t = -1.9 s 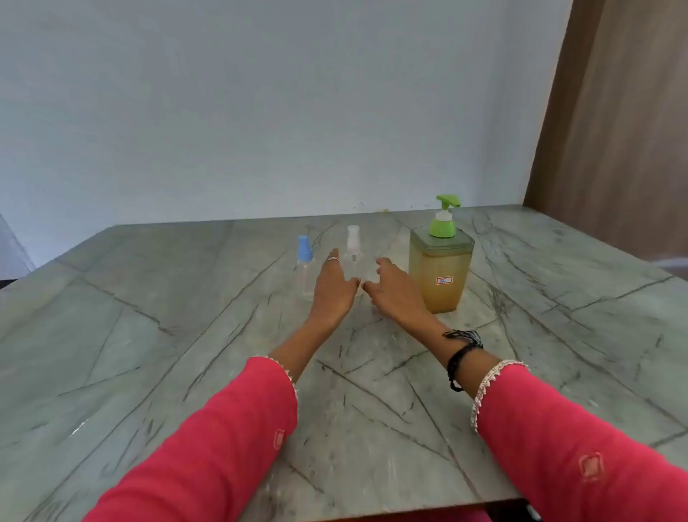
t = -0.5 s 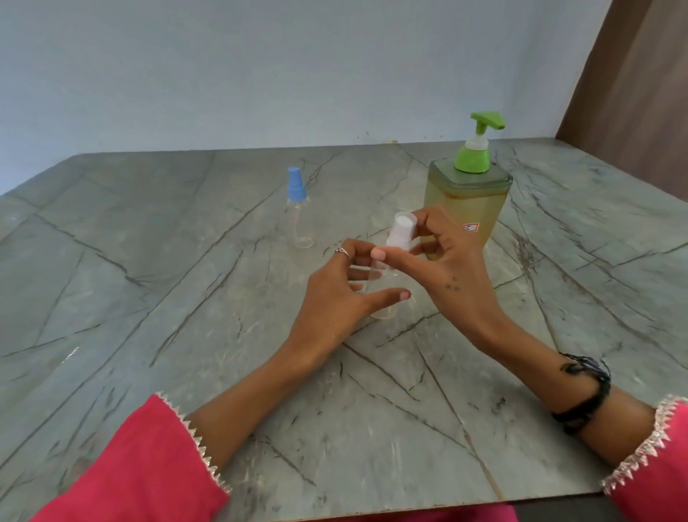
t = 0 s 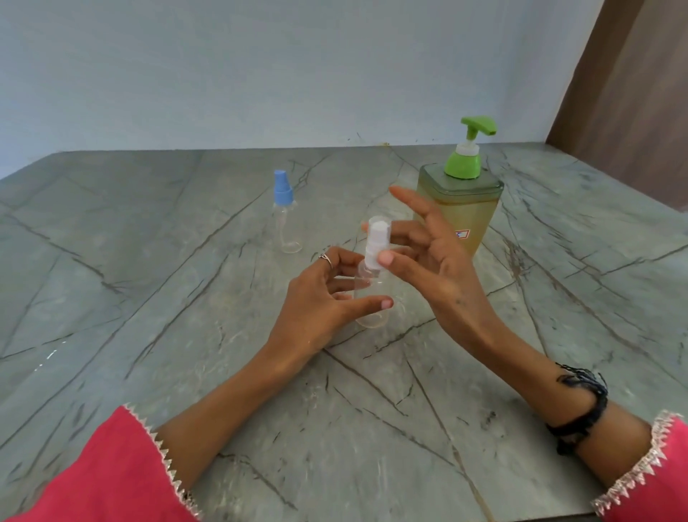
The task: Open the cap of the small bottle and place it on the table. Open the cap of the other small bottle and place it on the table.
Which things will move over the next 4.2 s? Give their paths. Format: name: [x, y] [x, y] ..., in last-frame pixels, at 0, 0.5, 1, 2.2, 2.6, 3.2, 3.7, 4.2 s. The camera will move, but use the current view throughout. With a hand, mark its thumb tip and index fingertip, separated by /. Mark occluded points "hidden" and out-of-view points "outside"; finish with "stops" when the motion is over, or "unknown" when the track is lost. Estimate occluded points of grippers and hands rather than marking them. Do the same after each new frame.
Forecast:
small clear plastic bottle: [372, 298] [372, 297] [370, 295] [372, 288] [350, 276] [338, 274] [323, 263] [315, 255]
white spray cap with tube: [377, 243] [379, 239] [378, 236] [431, 207] [492, 193] [392, 248] [371, 261] [353, 235]
left hand: [394, 299]/[371, 265] [392, 299]/[372, 264] [393, 297]/[371, 261] [394, 302]/[374, 259] [377, 290]/[354, 251] [360, 278]/[337, 245] [337, 261]/[312, 226] [330, 254]/[307, 223]
right hand: [372, 253]/[388, 189] [356, 262]/[392, 191] [366, 250]/[393, 192] [416, 225]/[456, 166] [475, 200]/[522, 179] [384, 255]/[405, 232] [368, 259]/[367, 235] [352, 231]/[357, 208]

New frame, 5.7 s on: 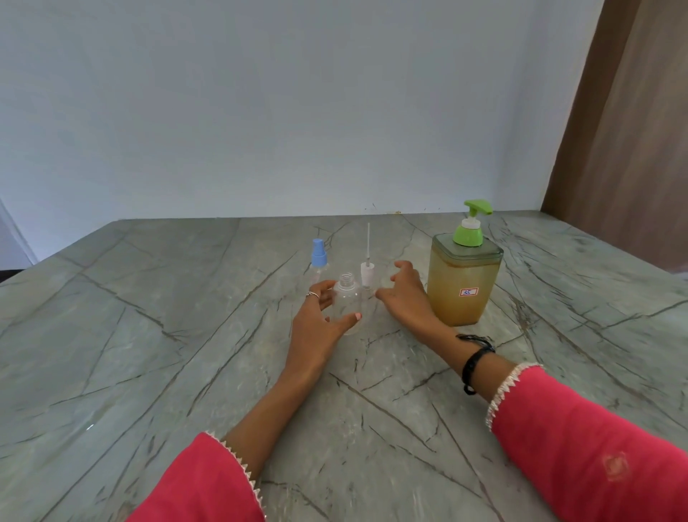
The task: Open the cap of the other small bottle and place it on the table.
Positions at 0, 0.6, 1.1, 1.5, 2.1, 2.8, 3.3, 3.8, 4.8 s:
small clear plastic bottle: [347, 305] [365, 298] [367, 296] [369, 283] stops
small clear plastic bottle: [319, 276] [319, 276] [320, 287] [318, 290] [362, 317] [389, 348] [389, 345] stops
blue spray cap with tube: [319, 254] [319, 254] [319, 254] [320, 254] [361, 278] [393, 303] [394, 301] [396, 298] [434, 238]
left hand: [361, 309]/[334, 276] [367, 319]/[341, 282] [336, 294]/[333, 279] [312, 292]/[296, 273] [379, 306]/[360, 282] [405, 347]/[391, 312] [402, 347]/[392, 315] stops
right hand: [376, 290]/[394, 261] [374, 300]/[375, 284] [362, 282]/[371, 267] [308, 263]/[323, 230] [351, 284]/[361, 263] [375, 316]/[388, 272] [370, 315]/[402, 260] [380, 308]/[402, 262] [436, 228]/[440, 219]

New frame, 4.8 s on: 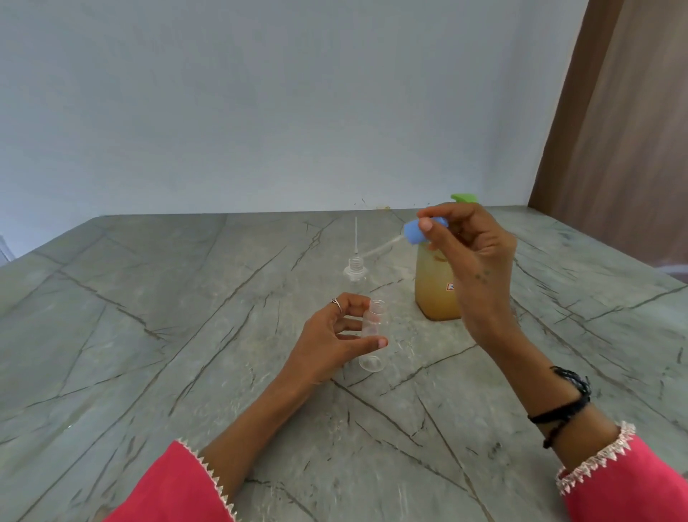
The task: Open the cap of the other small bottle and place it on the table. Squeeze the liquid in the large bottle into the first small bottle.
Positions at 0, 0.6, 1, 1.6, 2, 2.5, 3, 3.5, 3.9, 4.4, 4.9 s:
small clear plastic bottle: [374, 335] [372, 335] [372, 334] [373, 332] [372, 332] [369, 330] [373, 332] [395, 330] [405, 331] [401, 307] [395, 290]
blue spray cap with tube: [419, 230] [364, 260] [356, 283] [354, 287] [357, 286] [358, 285] [360, 285] [360, 285] [360, 285] [360, 285] hidden
large soap dispenser with green pump: [443, 269] [443, 269] [443, 269] [443, 269] [443, 269] [443, 269] [443, 269] [443, 269] [451, 267] [458, 285] [453, 307]
left hand: [388, 336]/[377, 303] [388, 337]/[376, 302] [387, 335]/[375, 300] [386, 337]/[375, 301] [385, 335]/[373, 300] [382, 332]/[370, 297] [388, 331]/[375, 298] [411, 330]/[397, 296] [420, 330]/[407, 299] [416, 308]/[402, 275] [408, 294]/[400, 261]
right hand: [422, 220]/[426, 211] [373, 254]/[371, 256] [364, 276]/[363, 278] [361, 284]/[365, 287] [365, 284]/[367, 285] [374, 282]/[374, 277] [393, 305]/[387, 302] [463, 261]/[483, 241] [438, 272]/[458, 215] [439, 281]/[472, 239] [446, 290]/[479, 245]

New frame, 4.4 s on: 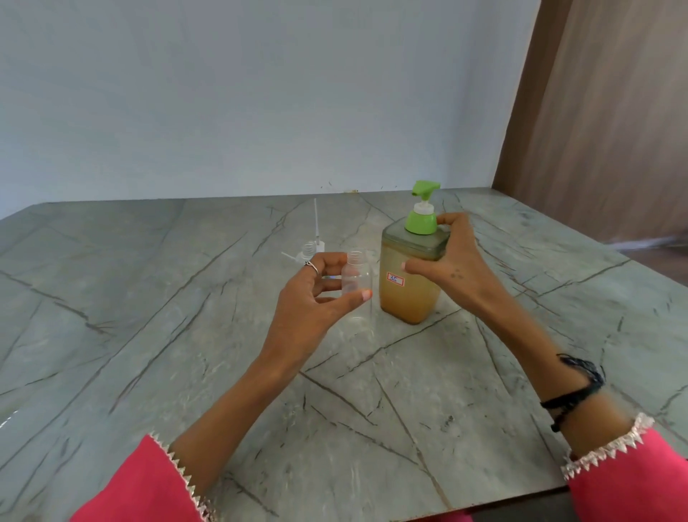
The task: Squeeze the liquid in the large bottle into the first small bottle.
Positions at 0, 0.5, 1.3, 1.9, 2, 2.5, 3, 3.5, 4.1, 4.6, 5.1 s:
small clear plastic bottle: [356, 288] [347, 270] [364, 248] [366, 240] [366, 239] [361, 241] stops
large soap dispenser with green pump: [415, 265] [405, 286] stops
left hand: [371, 288]/[356, 256] [361, 274]/[352, 241] [380, 245]/[373, 212] [382, 240]/[373, 201] [380, 239]/[373, 201] [383, 242]/[375, 203] [383, 240]/[376, 198] [383, 238]/[375, 199] [382, 243]/[373, 200] stops
right hand: [397, 262]/[429, 218] [396, 269]/[432, 223] [392, 225]/[398, 191] [391, 240]/[409, 187] [391, 243]/[409, 187] [393, 233]/[407, 197] [389, 236]/[398, 192] [390, 235]/[400, 189] [387, 234]/[399, 202] [388, 234]/[402, 210] [388, 234]/[403, 211]

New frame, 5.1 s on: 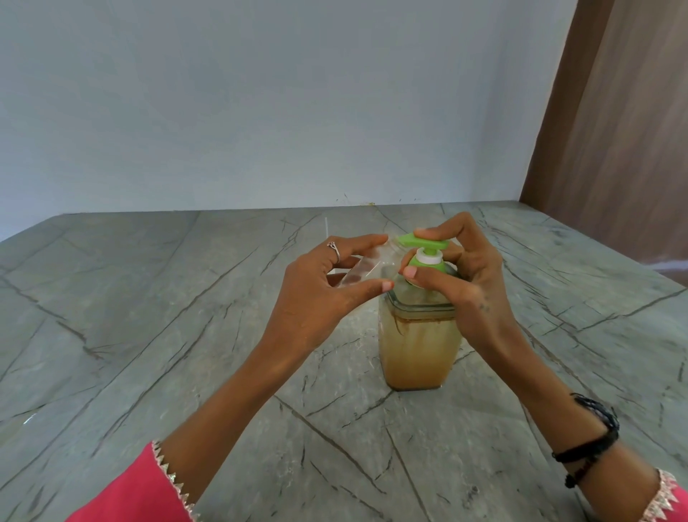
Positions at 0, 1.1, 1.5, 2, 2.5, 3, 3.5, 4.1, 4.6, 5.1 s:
right hand: [403, 265]/[421, 240] [405, 265]/[418, 241] [404, 266]/[413, 222] [405, 263]/[417, 234] [396, 270]/[419, 220] [399, 268]/[416, 222] [400, 268]/[418, 238] [403, 268]/[418, 238] [401, 269]/[418, 226] [402, 268]/[422, 242]

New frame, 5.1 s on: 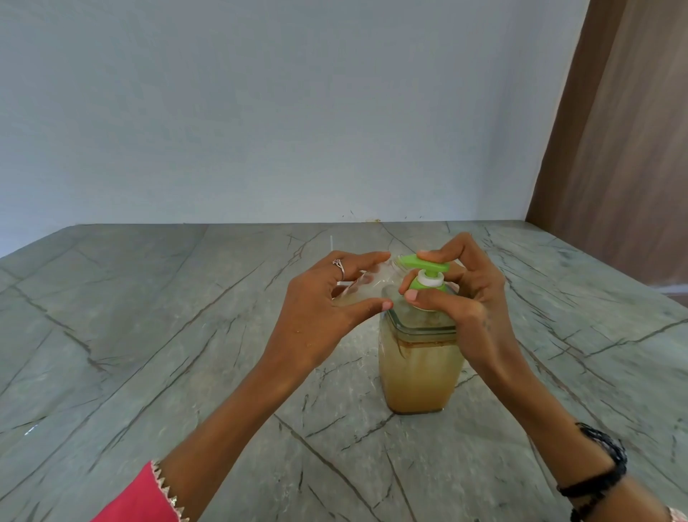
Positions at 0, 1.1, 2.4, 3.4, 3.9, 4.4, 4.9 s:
left hand: [395, 300]/[391, 248] [397, 301]/[369, 225] [396, 292]/[375, 219] [390, 303]/[371, 224] [390, 296]/[360, 212] stops
right hand: [405, 290]/[425, 265] [407, 288]/[425, 267] [446, 226]/[399, 281] [411, 243]/[389, 268] [413, 242]/[398, 256] [414, 250]/[410, 247] [438, 260]/[417, 247]

